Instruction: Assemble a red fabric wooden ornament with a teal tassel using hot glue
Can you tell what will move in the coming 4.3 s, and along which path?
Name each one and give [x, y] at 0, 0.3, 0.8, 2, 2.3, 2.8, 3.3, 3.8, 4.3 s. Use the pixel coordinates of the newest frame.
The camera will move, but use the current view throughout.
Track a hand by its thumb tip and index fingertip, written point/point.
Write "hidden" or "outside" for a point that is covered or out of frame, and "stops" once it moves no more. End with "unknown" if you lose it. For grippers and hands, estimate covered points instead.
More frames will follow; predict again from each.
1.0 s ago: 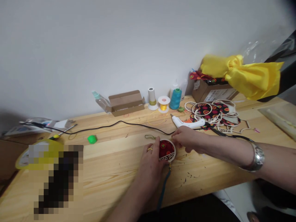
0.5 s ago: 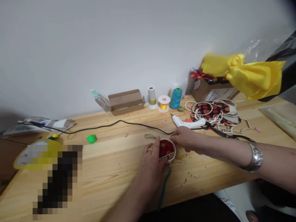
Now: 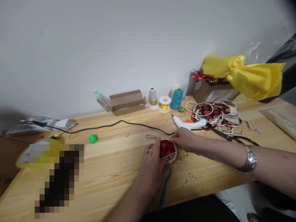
round wooden ornament with red fabric and teal tassel: [167, 152] [166, 151] [166, 150] [168, 140] stops
left hand: [164, 159]/[160, 138] [163, 159]/[160, 139] [163, 159]/[159, 138] [165, 132]/[169, 130] [165, 133]/[168, 130] [167, 135]/[167, 130] [167, 135]/[167, 130] [166, 135]/[166, 129] [164, 134]/[164, 129]
right hand: [170, 140]/[173, 147] [169, 141]/[170, 145] [168, 139]/[168, 144] [172, 130]/[171, 134] [172, 130]/[170, 133] [172, 130]/[170, 133] [171, 130]/[171, 134] [171, 129]/[170, 134] [171, 124]/[174, 135]

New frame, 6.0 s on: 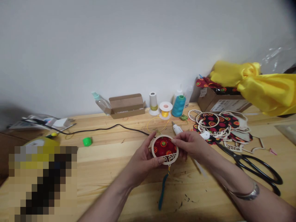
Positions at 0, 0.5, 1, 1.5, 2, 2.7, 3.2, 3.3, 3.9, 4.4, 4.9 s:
left hand: [166, 158]/[155, 131] [168, 164]/[164, 136] [168, 167]/[164, 137] [168, 170]/[163, 136] [168, 167]/[163, 137] [168, 167]/[163, 137] [169, 167]/[165, 137] [169, 167]/[165, 137] [168, 167]/[164, 137] [167, 164]/[162, 134] [166, 163]/[161, 134]
right hand: [168, 140]/[171, 145] [168, 139]/[172, 145] [167, 140]/[172, 145] [167, 141]/[172, 147] [166, 141]/[171, 148] [167, 138]/[172, 149] [167, 141]/[175, 150] [167, 140]/[173, 150] [167, 144]/[173, 150] [167, 142]/[168, 149] [166, 146]/[171, 151]

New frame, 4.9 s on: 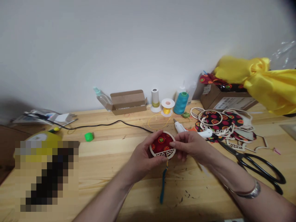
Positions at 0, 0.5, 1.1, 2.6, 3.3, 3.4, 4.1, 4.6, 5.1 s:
left hand: [167, 159]/[162, 131] [161, 147]/[152, 124] [162, 144]/[164, 141] [160, 147]/[157, 131] [159, 146]/[157, 131] [159, 146]/[156, 131] [159, 145]/[156, 129] [161, 150]/[159, 133] [162, 150]/[160, 134]
right hand: [167, 143]/[172, 148] [168, 142]/[174, 147] [169, 139]/[175, 143] [169, 141]/[176, 144] [169, 141]/[175, 144] [168, 141]/[175, 144] [170, 137]/[171, 145] [170, 136]/[173, 143] [170, 136]/[177, 143]

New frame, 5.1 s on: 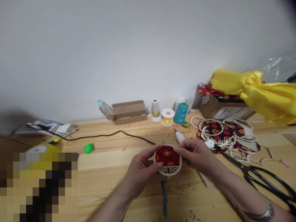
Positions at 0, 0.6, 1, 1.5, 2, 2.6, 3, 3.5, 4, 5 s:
round wooden ornament with red fabric and teal tassel: [167, 160] [168, 159] [165, 153] [164, 197] [163, 186] stops
left hand: [164, 164]/[162, 145] [164, 163]/[162, 145] [159, 159]/[159, 137] [159, 205]/[158, 174] [160, 192]/[160, 168] [151, 189]/[160, 175] [160, 194]/[157, 168] [165, 197]/[157, 167] stops
right hand: [172, 148]/[179, 156] [172, 148]/[179, 156] [174, 142]/[179, 150] [171, 178]/[181, 189] [168, 170]/[175, 181] [168, 171]/[173, 181] [168, 171]/[172, 183] [169, 170]/[171, 182] [174, 160]/[176, 165] [170, 149]/[163, 142]

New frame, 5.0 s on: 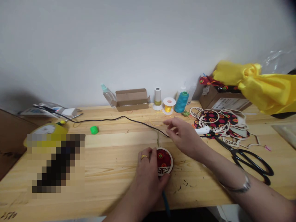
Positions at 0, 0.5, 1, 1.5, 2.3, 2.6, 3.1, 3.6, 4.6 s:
left hand: [164, 170]/[157, 149] [164, 170]/[159, 149] [164, 173]/[156, 147] [148, 169]/[149, 150] [149, 174]/[150, 151] [150, 169]/[151, 147] [156, 167]/[154, 145] [154, 165]/[157, 144] [156, 165]/[157, 143]
right hand: [170, 131]/[164, 125] [180, 165]/[173, 153] [172, 168]/[165, 151] [170, 173]/[167, 149] [173, 173]/[169, 148] [172, 168]/[168, 148] [173, 168]/[169, 144] [172, 165]/[166, 146] [172, 165]/[167, 144]

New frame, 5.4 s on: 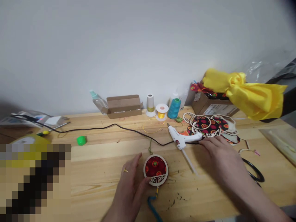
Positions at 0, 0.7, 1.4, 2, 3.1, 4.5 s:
left hand: [145, 174]/[141, 154] [145, 173]/[140, 155] [146, 174]/[141, 155] [146, 175]/[141, 155] [148, 177]/[142, 156] [151, 181]/[146, 155]
right hand: [208, 148]/[197, 144] [202, 156]/[199, 157] [181, 163]/[179, 163] [177, 169]/[174, 173] [174, 171]/[169, 173] [162, 176]/[161, 158]

